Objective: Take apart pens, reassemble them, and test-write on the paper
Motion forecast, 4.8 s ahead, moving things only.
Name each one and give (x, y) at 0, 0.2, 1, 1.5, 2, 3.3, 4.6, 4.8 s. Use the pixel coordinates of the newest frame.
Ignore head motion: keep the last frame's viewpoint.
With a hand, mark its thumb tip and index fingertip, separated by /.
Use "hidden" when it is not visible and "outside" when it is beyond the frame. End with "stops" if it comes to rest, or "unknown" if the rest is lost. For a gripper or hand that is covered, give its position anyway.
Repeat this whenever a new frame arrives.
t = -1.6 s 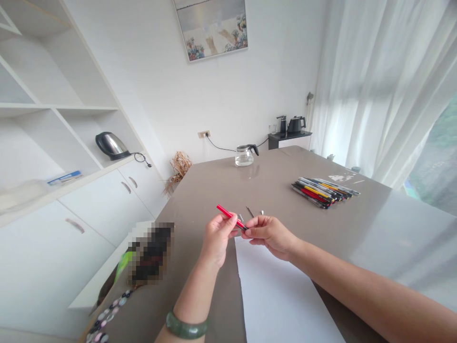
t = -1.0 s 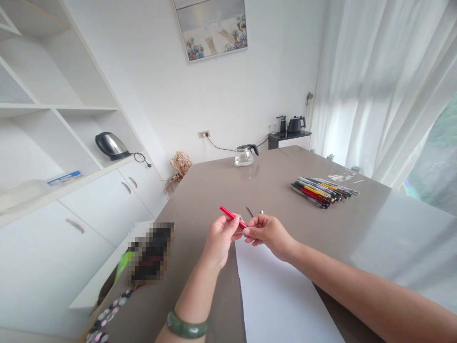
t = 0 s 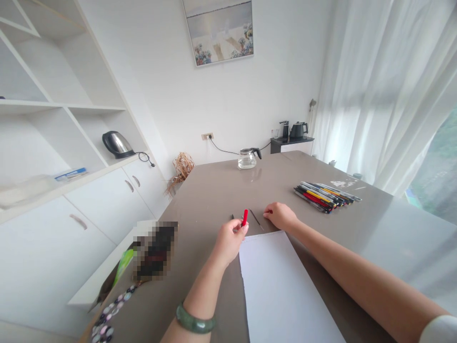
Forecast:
red pen barrel: (245, 218) (247, 220) (250, 225) (247, 221) (240, 216) (247, 222) (233, 213) (239, 216)
thin ink refill: (256, 218) (256, 218) (256, 218) (256, 218) (255, 213) (262, 207) (228, 195) (237, 199)
left hand: (249, 226)/(250, 226) (249, 228)/(251, 229) (251, 231)/(253, 233) (249, 228)/(250, 228) (244, 223)/(245, 224) (248, 228)/(248, 227) (237, 220)/(238, 221) (242, 223)/(244, 225)
right hand: (266, 215)/(266, 216) (265, 210)/(264, 211) (260, 218)/(257, 217) (263, 213)/(260, 213) (261, 222)/(258, 221) (261, 215)/(253, 214) (254, 208)/(252, 209) (262, 186)/(261, 187)

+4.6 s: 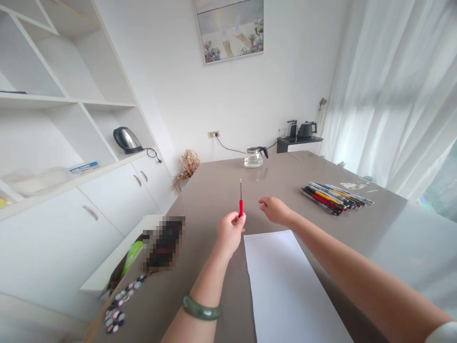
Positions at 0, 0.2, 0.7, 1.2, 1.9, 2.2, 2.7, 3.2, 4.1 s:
red pen barrel: (241, 210) (247, 213) (253, 216) (256, 218) (240, 208) (225, 204) (236, 208) (251, 216) (253, 216)
black pen grip tip: (241, 214) (241, 214) (241, 214) (241, 214) (240, 219) (240, 221) (253, 200) (292, 168) (273, 180)
thin ink refill: (241, 190) (250, 194) (259, 198) (262, 200) (242, 190) (223, 185) (237, 189) (258, 198) (260, 200)
small metal pen spring: hidden hidden (268, 181) (267, 189) (243, 187) (224, 182) (238, 187) (260, 194) (261, 197)
left hand: (246, 216)/(246, 217) (251, 220)/(252, 222) (257, 223)/(258, 226) (258, 224)/(259, 227) (244, 215)/(244, 216) (229, 210)/(230, 210) (239, 215)/(240, 218) (253, 221)/(253, 224) (255, 222)/(255, 223)
right hand: (261, 206)/(260, 207) (272, 183)/(270, 184) (274, 180)/(271, 181) (271, 184)/(268, 184) (256, 208)/(255, 208) (239, 214)/(247, 217) (254, 200)/(255, 202) (294, 168)/(295, 168) (276, 180)/(277, 180)

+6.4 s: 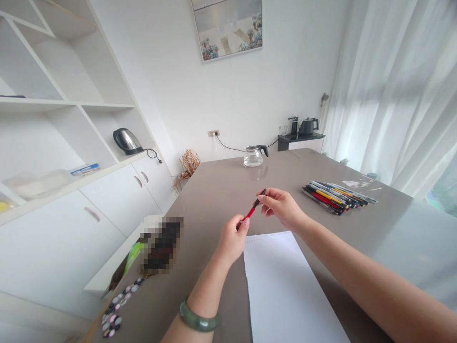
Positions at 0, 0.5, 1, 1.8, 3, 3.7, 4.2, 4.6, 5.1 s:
black pen grip tip: (259, 199) (259, 199) (257, 201) (255, 205) stops
right hand: (261, 197)/(258, 198) (261, 199)/(257, 201) (259, 201)/(257, 205) (257, 205)/(255, 208) (255, 208)/(254, 212) stops

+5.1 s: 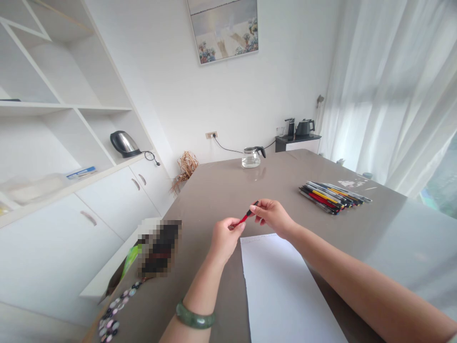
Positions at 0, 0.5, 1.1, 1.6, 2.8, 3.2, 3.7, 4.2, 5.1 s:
left hand: (244, 224)/(244, 224) (246, 223)/(247, 226) (244, 221)/(251, 229) (245, 222)/(249, 230) (247, 222)/(247, 232) (245, 221)/(251, 233) (246, 221)/(251, 228) stops
right hand: (253, 208)/(253, 213) (257, 202)/(251, 204) (259, 200)/(254, 204) (260, 200)/(255, 203) (261, 199)/(257, 203) stops

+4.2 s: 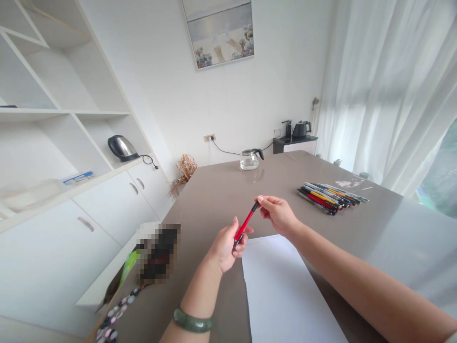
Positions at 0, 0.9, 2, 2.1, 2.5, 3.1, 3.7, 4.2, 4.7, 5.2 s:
red pen barrel: (243, 226) (246, 220) (247, 220) (247, 220) (248, 220) (260, 202) (261, 200) (261, 200) (254, 204) (253, 207)
black pen grip tip: (256, 206) (254, 206) (255, 207) (255, 208) (256, 209) (276, 195) (277, 194) (276, 194) (270, 195) (269, 197)
black pen clip cap: (235, 245) hidden hidden hidden hidden (236, 226) (238, 222) (243, 220) (239, 217) (239, 217)
left hand: (239, 220)/(251, 232) (243, 223)/(248, 232) (243, 223)/(247, 233) (243, 222)/(246, 233) (242, 222)/(248, 232) (241, 228)/(238, 219) (239, 222)/(240, 216) (240, 222)/(239, 218) (235, 219)/(235, 217) (235, 220)/(235, 216)
right hand: (261, 199)/(256, 203) (260, 199)/(257, 205) (259, 200)/(262, 210) (259, 200)/(264, 211) (260, 199)/(255, 206) (277, 187)/(275, 194) (279, 185)/(276, 192) (279, 185)/(276, 192) (275, 186)/(271, 194) (274, 187)/(269, 195)

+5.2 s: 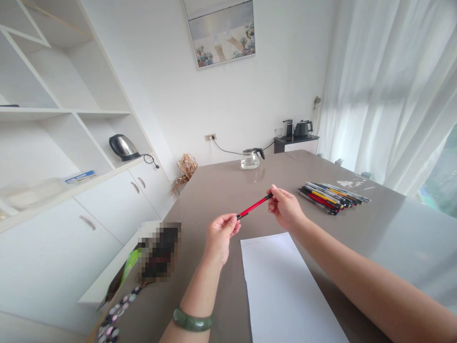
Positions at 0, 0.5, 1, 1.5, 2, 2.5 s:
red pen barrel: (253, 207) (252, 207) (257, 217) (225, 211) (230, 215) (253, 198)
black pen grip tip: (270, 196) (269, 196) (265, 198) (209, 200) (209, 207) (235, 206)
black pen clip cap: (240, 216) (240, 217) (253, 230) (239, 221) (247, 219) (266, 192)
left hand: (236, 219)/(236, 215) (237, 220)/(237, 216) (253, 233)/(254, 231) (237, 220)/(235, 218) (227, 214)/(230, 211) (257, 233)/(258, 220)
right hand: (275, 187)/(270, 194) (274, 187)/(268, 195) (266, 192)/(263, 198) (242, 225)/(242, 223) (247, 222)/(247, 224) (270, 188)/(266, 192)

